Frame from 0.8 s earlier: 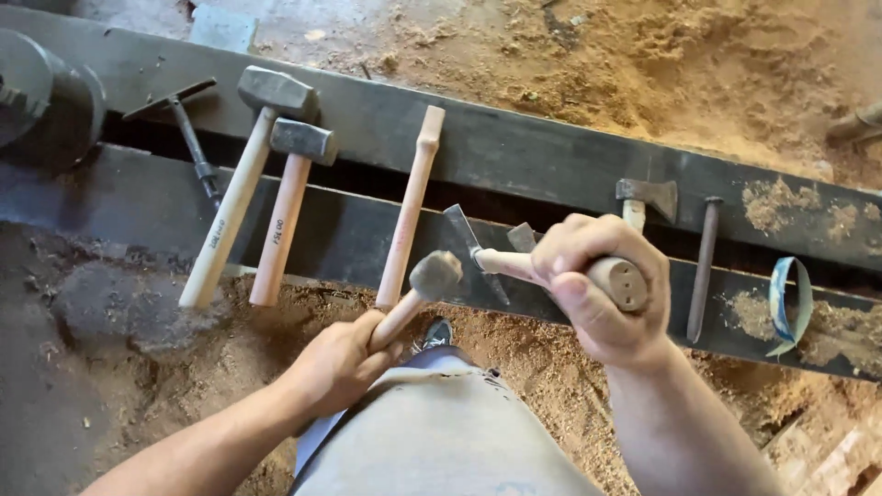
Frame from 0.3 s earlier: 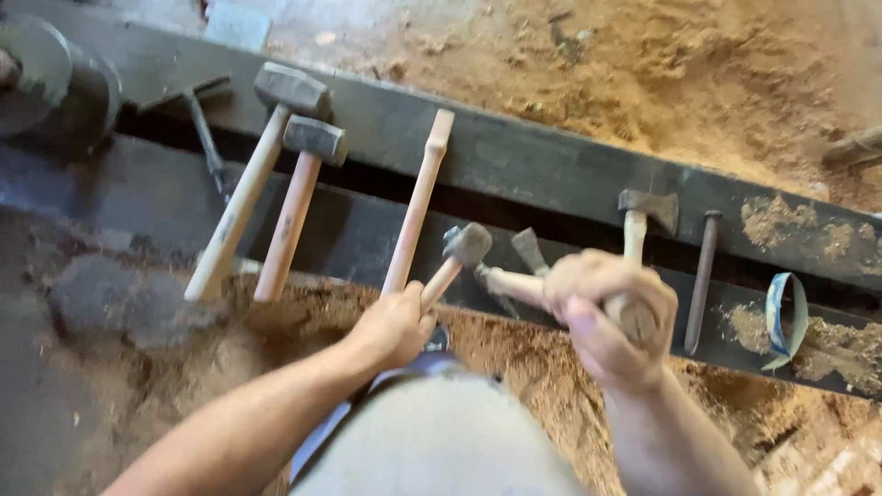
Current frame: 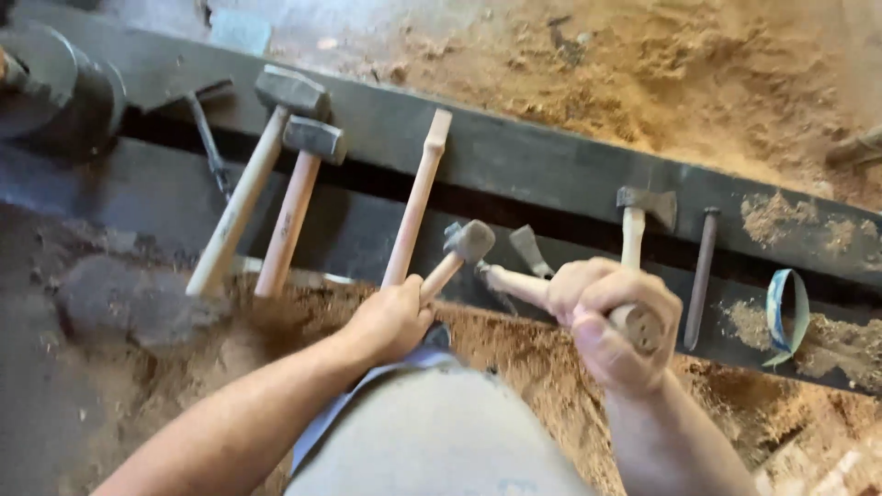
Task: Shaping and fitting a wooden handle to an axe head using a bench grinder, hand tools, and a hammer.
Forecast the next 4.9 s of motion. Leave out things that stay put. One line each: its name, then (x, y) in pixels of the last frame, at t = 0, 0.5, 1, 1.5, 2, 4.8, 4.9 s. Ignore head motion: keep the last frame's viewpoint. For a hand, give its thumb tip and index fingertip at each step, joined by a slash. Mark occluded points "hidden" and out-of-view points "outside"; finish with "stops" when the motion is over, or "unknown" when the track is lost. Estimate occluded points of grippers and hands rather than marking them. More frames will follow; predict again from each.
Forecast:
small sledge hammer with plain wooden handle: (446, 271) (438, 276) (399, 219) (370, 197) (360, 223) stops
long pale wooden handle with red lettering: (549, 295) (482, 254) (482, 253) (494, 258) (506, 291) hidden hidden
pointed steel pick-hammer head: (481, 270) (454, 268) (453, 266) (460, 265) (455, 252) hidden hidden
left hand: (427, 310)/(416, 306) (419, 312)/(410, 311) (388, 263)/(371, 248) (383, 224)/(370, 193) (506, 328)/(516, 274) unknown
right hand: (575, 323)/(582, 329) (470, 225)/(484, 248) (465, 226)/(480, 253) (461, 249)/(478, 266) (484, 298)/(498, 257) (461, 223)/(464, 203) (449, 225)/(457, 217)

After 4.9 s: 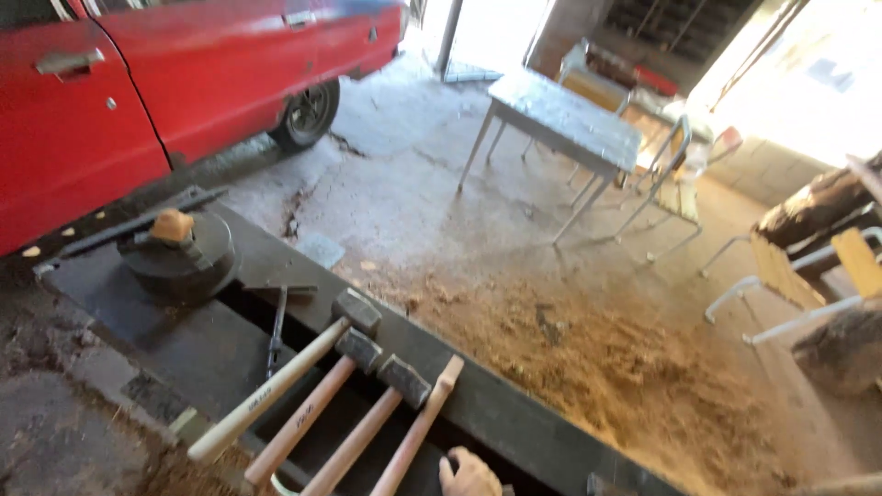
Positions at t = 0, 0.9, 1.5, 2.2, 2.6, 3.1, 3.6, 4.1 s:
long pale wooden handle with red lettering: hidden outside outside (183, 464) (128, 462) outside (19, 488) outside
right hand: (442, 459)/(448, 453) (450, 451)/(460, 470) (457, 452)/(462, 459) outside outside outside outside outside

